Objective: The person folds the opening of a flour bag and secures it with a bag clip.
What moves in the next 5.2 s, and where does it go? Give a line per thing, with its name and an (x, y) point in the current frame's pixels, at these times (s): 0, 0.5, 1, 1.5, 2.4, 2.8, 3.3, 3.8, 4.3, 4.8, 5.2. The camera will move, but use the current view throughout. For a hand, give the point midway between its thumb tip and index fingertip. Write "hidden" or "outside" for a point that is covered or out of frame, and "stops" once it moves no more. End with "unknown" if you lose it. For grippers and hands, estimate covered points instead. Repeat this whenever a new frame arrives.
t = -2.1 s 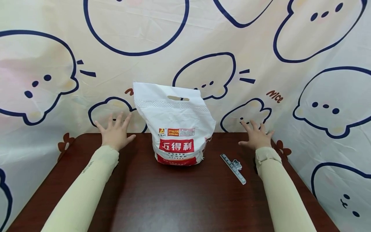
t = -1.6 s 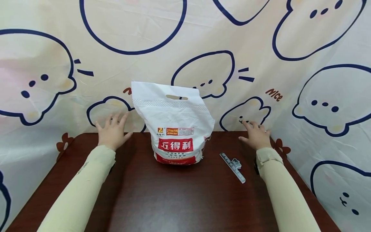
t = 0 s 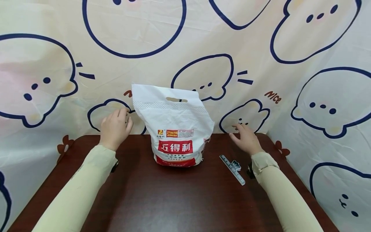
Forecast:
left hand: (124, 115) (124, 108) (127, 102) (130, 98) (149, 94) (155, 93) (160, 90) (164, 91) (166, 90) (168, 90) (171, 92)
right hand: (227, 130) (224, 129) (219, 128) (218, 128) (212, 130) (210, 132) (207, 133) stops

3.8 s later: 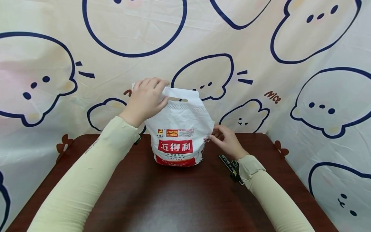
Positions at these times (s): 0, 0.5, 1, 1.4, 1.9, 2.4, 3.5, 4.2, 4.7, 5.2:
left hand: (164, 90) (166, 89) (168, 89) (171, 91) (174, 93) (174, 92) (172, 94) (170, 94) stops
right hand: (206, 134) (207, 133) (206, 134) (205, 134) (204, 132) (205, 133) (207, 128) (206, 126) (202, 129) (199, 131)

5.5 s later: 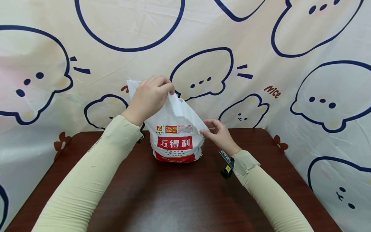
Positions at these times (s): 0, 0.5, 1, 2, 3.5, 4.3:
left hand: (167, 91) (167, 92) (172, 97) (177, 106) (173, 101) (173, 101)

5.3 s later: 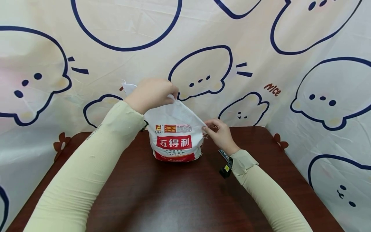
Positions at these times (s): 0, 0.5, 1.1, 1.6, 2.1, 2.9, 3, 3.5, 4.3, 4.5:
right hand: (199, 127) (199, 127) (200, 128) (200, 128) (203, 129) (207, 131) (207, 131) (209, 132) (213, 135) (213, 137)

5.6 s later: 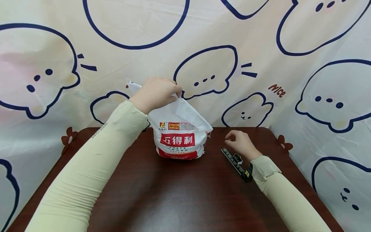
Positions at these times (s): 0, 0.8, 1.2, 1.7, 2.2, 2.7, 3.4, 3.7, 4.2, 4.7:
right hand: (222, 140) (227, 141) (228, 144) (230, 146) (230, 149) (230, 152) (230, 155) stops

